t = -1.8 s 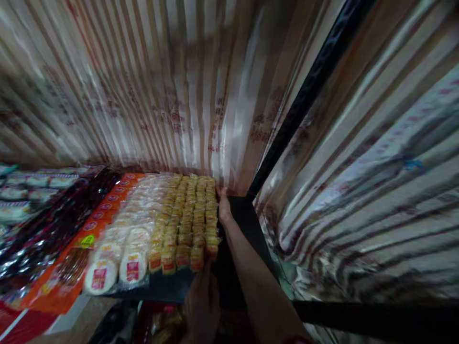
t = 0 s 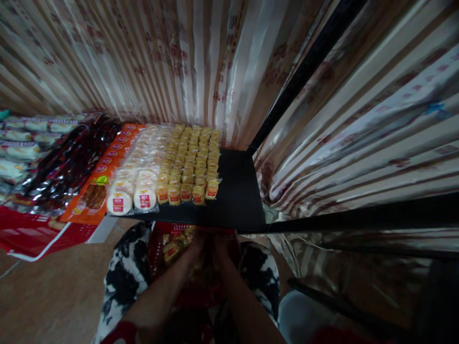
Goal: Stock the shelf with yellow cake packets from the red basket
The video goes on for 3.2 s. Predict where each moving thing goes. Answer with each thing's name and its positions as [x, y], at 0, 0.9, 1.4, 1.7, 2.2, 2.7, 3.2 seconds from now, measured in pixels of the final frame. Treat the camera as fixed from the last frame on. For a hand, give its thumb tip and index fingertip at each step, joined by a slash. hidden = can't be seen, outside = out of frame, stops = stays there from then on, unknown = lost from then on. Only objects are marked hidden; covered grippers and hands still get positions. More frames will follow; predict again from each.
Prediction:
yellow cake packet: hidden [207, 244] [211, 242] [217, 219] [212, 194] [210, 192] [210, 191]

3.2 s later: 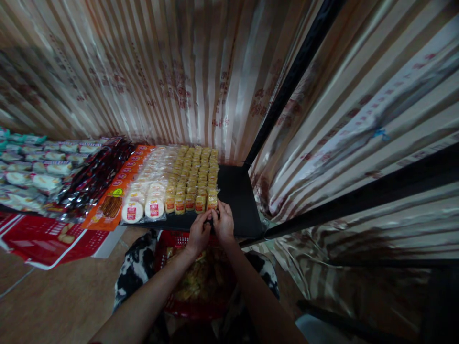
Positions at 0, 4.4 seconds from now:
left hand: [207, 225]/[213, 212] [205, 253]/[206, 251]
right hand: [215, 210]/[216, 200] [221, 258]/[219, 258]

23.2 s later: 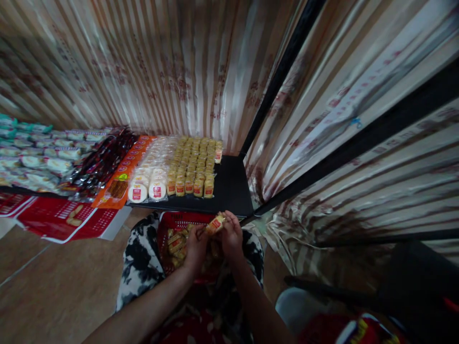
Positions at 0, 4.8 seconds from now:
yellow cake packet: [214, 226] [221, 161]

